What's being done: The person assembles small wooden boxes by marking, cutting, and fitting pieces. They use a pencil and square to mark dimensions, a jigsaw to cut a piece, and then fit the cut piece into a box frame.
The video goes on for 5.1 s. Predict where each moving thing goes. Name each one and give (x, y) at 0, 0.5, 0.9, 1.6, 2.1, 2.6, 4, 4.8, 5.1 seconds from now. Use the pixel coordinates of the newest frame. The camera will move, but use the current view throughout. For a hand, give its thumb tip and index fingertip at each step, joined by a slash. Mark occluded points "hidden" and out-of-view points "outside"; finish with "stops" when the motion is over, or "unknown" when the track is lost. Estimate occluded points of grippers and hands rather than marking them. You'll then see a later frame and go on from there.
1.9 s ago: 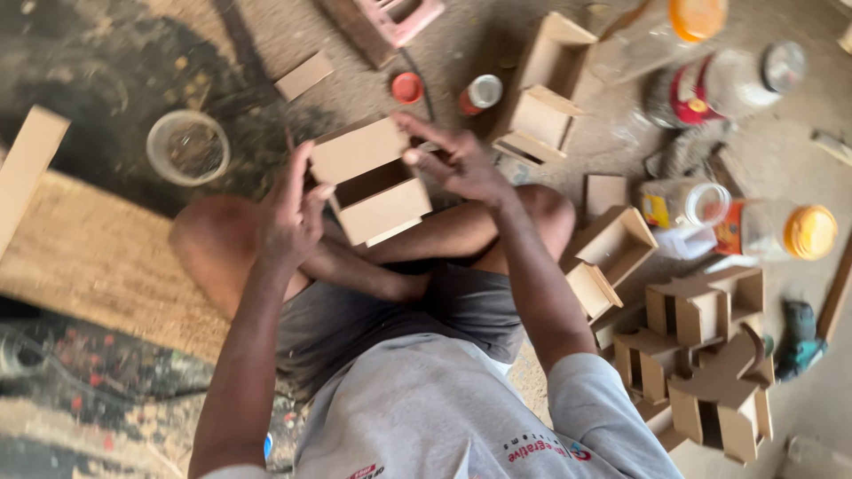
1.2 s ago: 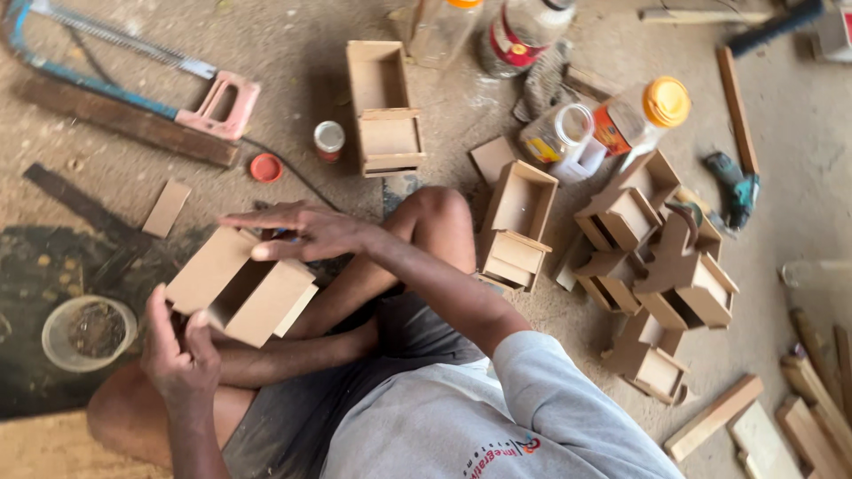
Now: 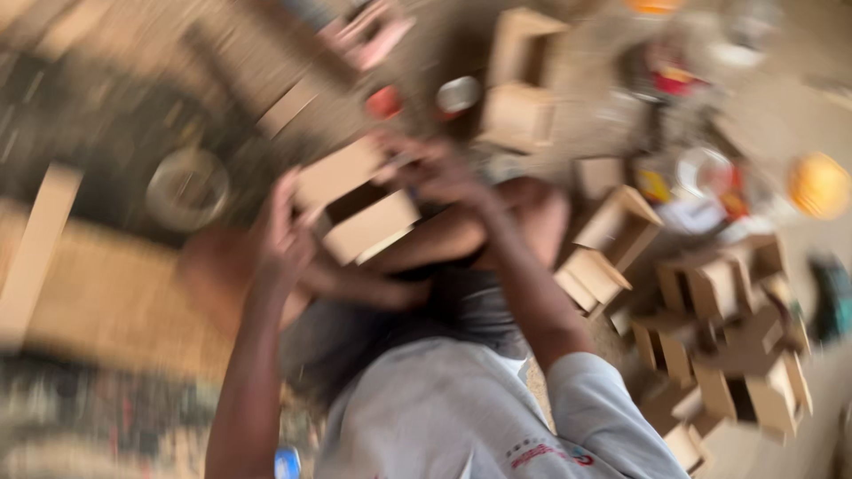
wooden truck-shaped box: (354, 200) (361, 191) (359, 191) (336, 206) (360, 198) (364, 198) (304, 214) (352, 206) (268, 192)
pencil: hidden (274, 170) (274, 170) (274, 170) (274, 170) (274, 170) (274, 170) (274, 170) (301, 159)
left hand: (307, 212)/(295, 174) (324, 205)/(296, 164) (321, 206)/(290, 162) (298, 226)/(266, 187) (312, 219)/(297, 175) (331, 218)/(301, 179) (320, 255)/(263, 202) (375, 252)/(311, 192) (295, 252)/(212, 189)
right hand: (386, 179)/(371, 137) (391, 169)/(377, 126) (397, 160)/(380, 123) (754, 119)/(759, 88) (555, 127)/(551, 104) (404, 194)/(402, 159) (387, 195)/(404, 177) (419, 174)/(414, 161) (361, 183)/(355, 170)

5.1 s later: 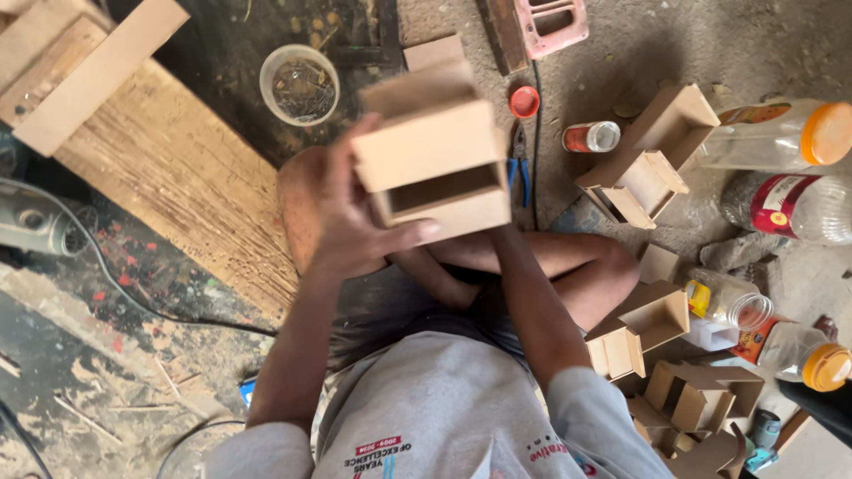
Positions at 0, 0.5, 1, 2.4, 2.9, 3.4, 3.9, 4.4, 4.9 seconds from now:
wooden truck-shaped box: (433, 157) (373, 132) (432, 140) (434, 146) stops
pencil: (434, 126) (510, 137) (599, 151) (546, 162) (459, 167) stops
left hand: (429, 229)/(374, 122) (384, 207)/(306, 110) (434, 191)/(381, 101) (406, 153)/(389, 110) (413, 164)/(396, 119) (415, 170)/(400, 125) stops
right hand: (458, 166)/(457, 150) (412, 111)/(409, 97) (601, 144)/(598, 146) (539, 145)/(538, 115) (441, 154)/(443, 145) (433, 157)/(434, 146) stops

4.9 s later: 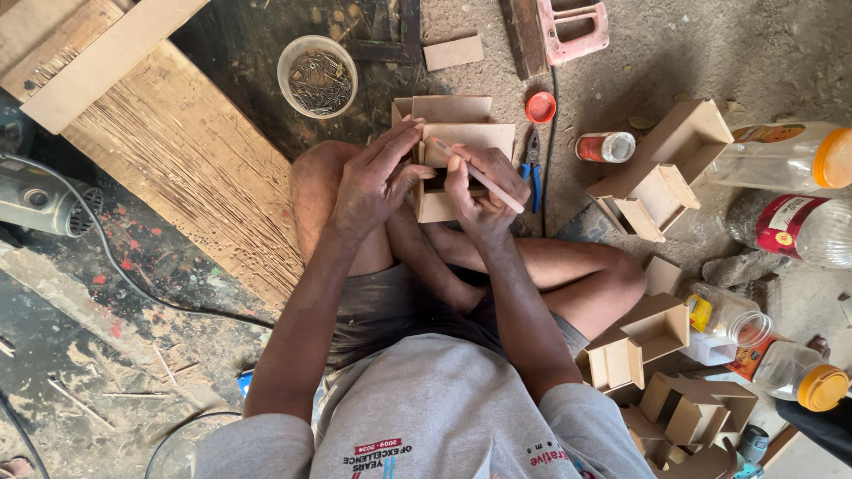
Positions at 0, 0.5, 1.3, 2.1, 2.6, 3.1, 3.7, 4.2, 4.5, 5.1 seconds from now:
wooden truck-shaped box: (455, 152) (454, 152) (456, 150) (457, 155) (468, 152) (472, 196) stops
pencil: (481, 177) (481, 175) (479, 175) (541, 194) (550, 168) (565, 166) (579, 196) (708, 85) (597, 219) (522, 220)
left hand: (433, 174)/(420, 126) (432, 173)/(419, 128) (432, 172)/(418, 126) (428, 162)/(412, 122) (464, 214)/(430, 119) (458, 244)/(409, 186) (433, 183)/(438, 169) (426, 178)/(425, 167) (427, 184)/(430, 170) (432, 189)/(435, 174)
right hand: (456, 157)/(457, 147) (460, 154)/(462, 144) (458, 153)/(460, 146) (542, 165)/(545, 144) (549, 145)/(536, 129) (553, 143)/(539, 129) (579, 169)/(577, 141) (700, 103)/(719, 71) (570, 191)/(564, 196) (502, 197)/(506, 190)

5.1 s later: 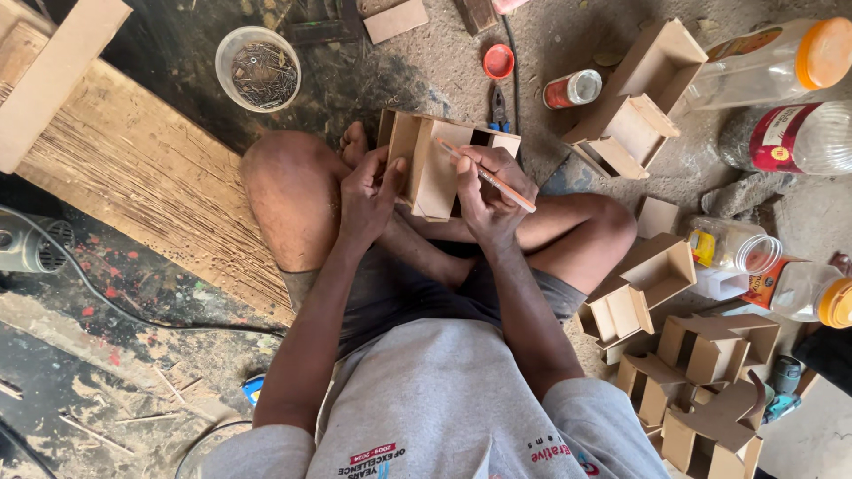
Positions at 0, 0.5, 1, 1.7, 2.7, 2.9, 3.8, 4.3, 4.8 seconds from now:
wooden truck-shaped box: (439, 164) (439, 164) (439, 163) (439, 163) (439, 163) (438, 163) (453, 178) (477, 165) (544, 68)
pencil: (489, 177) (485, 177) (489, 171) (498, 167) (495, 167) (490, 173) (522, 201) (524, 218) (531, 218)
left hand: (400, 164)/(401, 150) (399, 165)/(400, 148) (398, 165)/(400, 149) (399, 164)/(401, 148) (398, 163)/(400, 147) (398, 164)/(399, 147) (401, 174)/(400, 158) (439, 191)/(446, 175) (508, 81)/(527, 77)
right hand: (464, 157)/(467, 149) (458, 156)/(461, 149) (467, 151)/(468, 142) (474, 143)/(476, 136) (472, 146)/(473, 138) (464, 150)/(467, 143) (518, 169)/(518, 154) (515, 194)/(501, 178) (529, 203)/(531, 192)

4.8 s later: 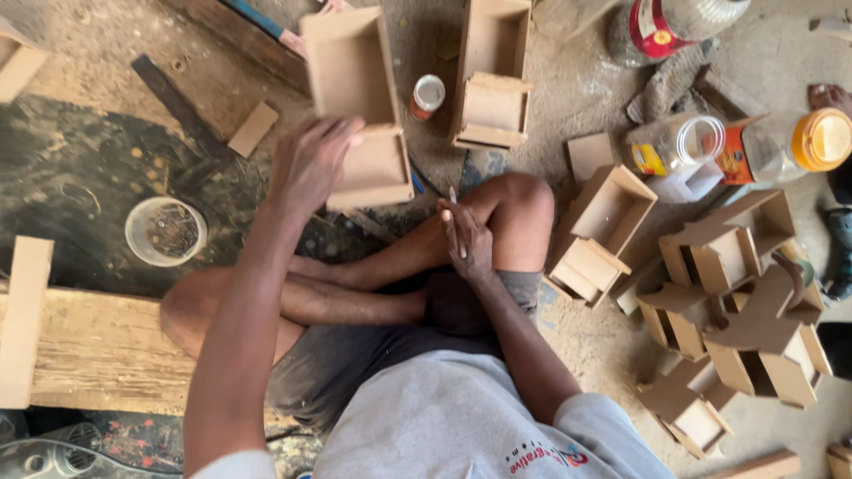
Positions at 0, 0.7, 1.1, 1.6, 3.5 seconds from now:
wooden truck-shaped box: (357, 109) (375, 57) (380, 48) stops
pencil: (457, 224) (447, 222) (445, 225) (439, 222) (438, 238)
small open jar with red label: (426, 96) (426, 96) (463, 93) (530, 87) outside
left hand: (349, 130)/(361, 118) (376, 62)/(395, 31) (421, 115)/(432, 86) (521, 126)/(551, 41) outside
right hand: (445, 211)/(444, 200) (434, 214)/(435, 206) (433, 218)/(432, 209) (425, 220)/(428, 203) (425, 222)/(431, 218)

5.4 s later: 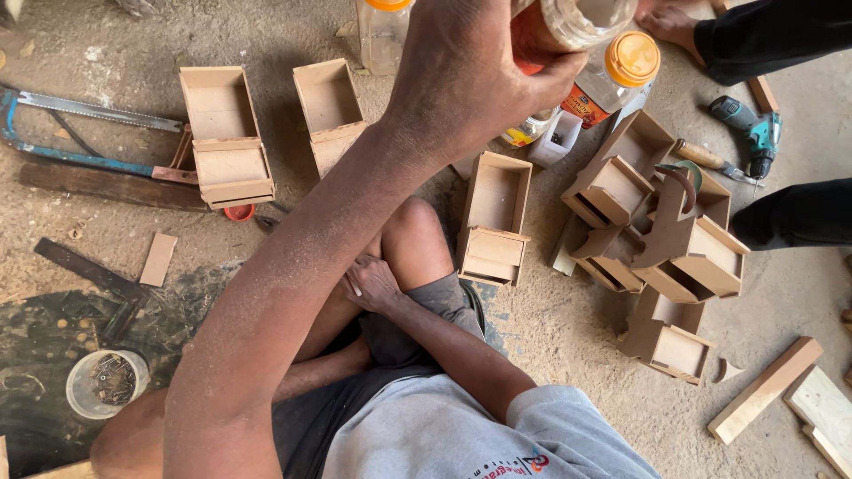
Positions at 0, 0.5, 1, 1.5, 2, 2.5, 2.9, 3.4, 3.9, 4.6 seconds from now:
pencil: (353, 282) (351, 280) (346, 267) (351, 265) (355, 266) (365, 245) (376, 241) (378, 243) (367, 246) (352, 251)
wooden box frame: hidden hidden hidden hidden hidden hidden outside outside (46, 307) (139, 308)
right hand: (334, 273)/(338, 265) (333, 272)/(336, 264) (328, 264)/(324, 255) (332, 262)/(331, 255) (338, 254)/(333, 246) (351, 244)/(349, 236) (366, 240)/(363, 231) (368, 239)/(366, 233) (351, 241)/(350, 227) (334, 246)/(336, 239)

